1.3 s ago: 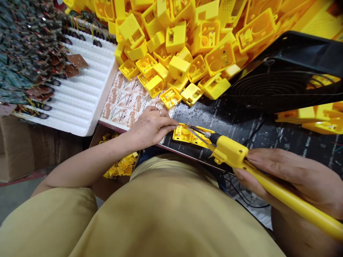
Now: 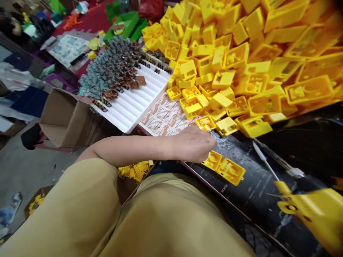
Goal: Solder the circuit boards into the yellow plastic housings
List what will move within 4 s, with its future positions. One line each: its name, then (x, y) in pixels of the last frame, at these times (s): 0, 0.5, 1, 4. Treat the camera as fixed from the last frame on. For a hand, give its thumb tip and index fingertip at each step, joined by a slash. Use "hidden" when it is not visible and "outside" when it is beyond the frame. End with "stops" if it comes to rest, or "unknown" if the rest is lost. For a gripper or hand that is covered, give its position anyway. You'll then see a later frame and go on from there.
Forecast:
yellow plastic housing: (213, 161) (213, 161) (213, 161) (228, 166)
left hand: (205, 150)/(201, 152) (140, 72)/(136, 76) (218, 119)/(211, 114) (221, 155)/(214, 157)

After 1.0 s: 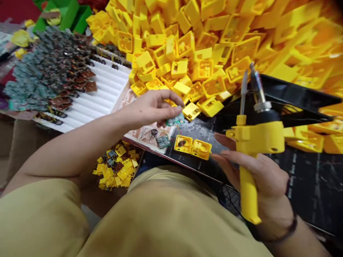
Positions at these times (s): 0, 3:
yellow plastic housing: (183, 144) (201, 148)
left hand: (183, 109)/(177, 106) (195, 141)/(190, 144)

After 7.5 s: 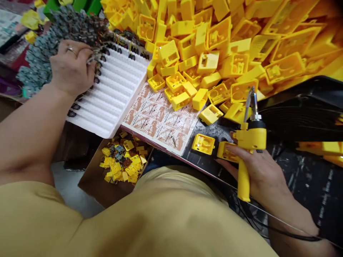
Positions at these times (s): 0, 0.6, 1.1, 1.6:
yellow soldering gun: (250, 139) (241, 134) (235, 131) (273, 140)
yellow plastic housing: (228, 151) (222, 149) (222, 154) (233, 157)
bunch of green circuit boards: (92, 57) (144, 68) (164, 96) (164, 96)
small wired circuit board: hidden hidden (170, 74) (176, 140)
left hand: (92, 59)/(89, 53) (138, 42)/(139, 39) (159, 89)/(172, 80) (172, 137)/(180, 139)
right hand: (220, 157)/(224, 148) (208, 155)/(215, 144) (207, 153)/(210, 142) (225, 161)/(237, 152)

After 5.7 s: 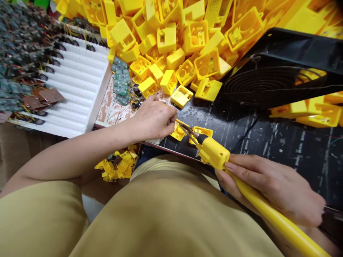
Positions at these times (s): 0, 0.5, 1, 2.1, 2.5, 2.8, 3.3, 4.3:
yellow soldering gun: (214, 153) (232, 152) (255, 129) (210, 114) (232, 116) (237, 135) (229, 162) hidden
yellow plastic housing: (179, 131) (179, 131) (179, 131) (186, 130) (182, 129) (183, 129) (185, 129) (186, 129)
bunch of green circuit boards: (122, 81) (122, 81) (122, 81) (120, 91) (129, 94) stops
left hand: (171, 122)/(169, 125) (173, 121)/(168, 125) (174, 114)/(177, 110) (123, 78)/(125, 81) (173, 122)/(174, 123) (170, 124)/(171, 126) (175, 126)/(171, 127) (173, 124)/(171, 126)
right hand: (222, 165)/(219, 167) (233, 178)/(230, 167) (230, 162)/(237, 139) (188, 140)/(188, 128) (194, 143)/(198, 133) (211, 160)/(215, 153) (234, 175)/(240, 160) unknown

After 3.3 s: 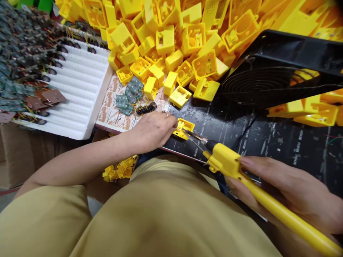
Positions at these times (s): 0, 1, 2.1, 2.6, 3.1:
yellow soldering gun: (225, 160) hidden (236, 152) (235, 144) (244, 137)
left hand: (173, 126)/(170, 127) (172, 124)/(170, 126) (172, 124)/(169, 127) (172, 100)/(162, 107) (158, 121)/(156, 121)

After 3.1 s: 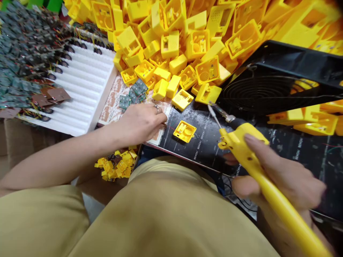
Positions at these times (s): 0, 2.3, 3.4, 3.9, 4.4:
yellow soldering gun: (244, 143) (236, 171) hidden (234, 113) (213, 100)
yellow plastic housing: (184, 131) (185, 140) (178, 141) stops
yellow plastic housing: (182, 100) (182, 100) (180, 109) (186, 114) (189, 119)
bunch of green circuit boards: (134, 95) (134, 95) hidden (135, 105) (135, 97)
left hand: (160, 123)/(157, 123) (177, 132)/(174, 135) (179, 107)/(191, 110) (138, 88)/(145, 92) unknown
right hand: (225, 167)/(236, 146) (237, 188)/(240, 190) unknown

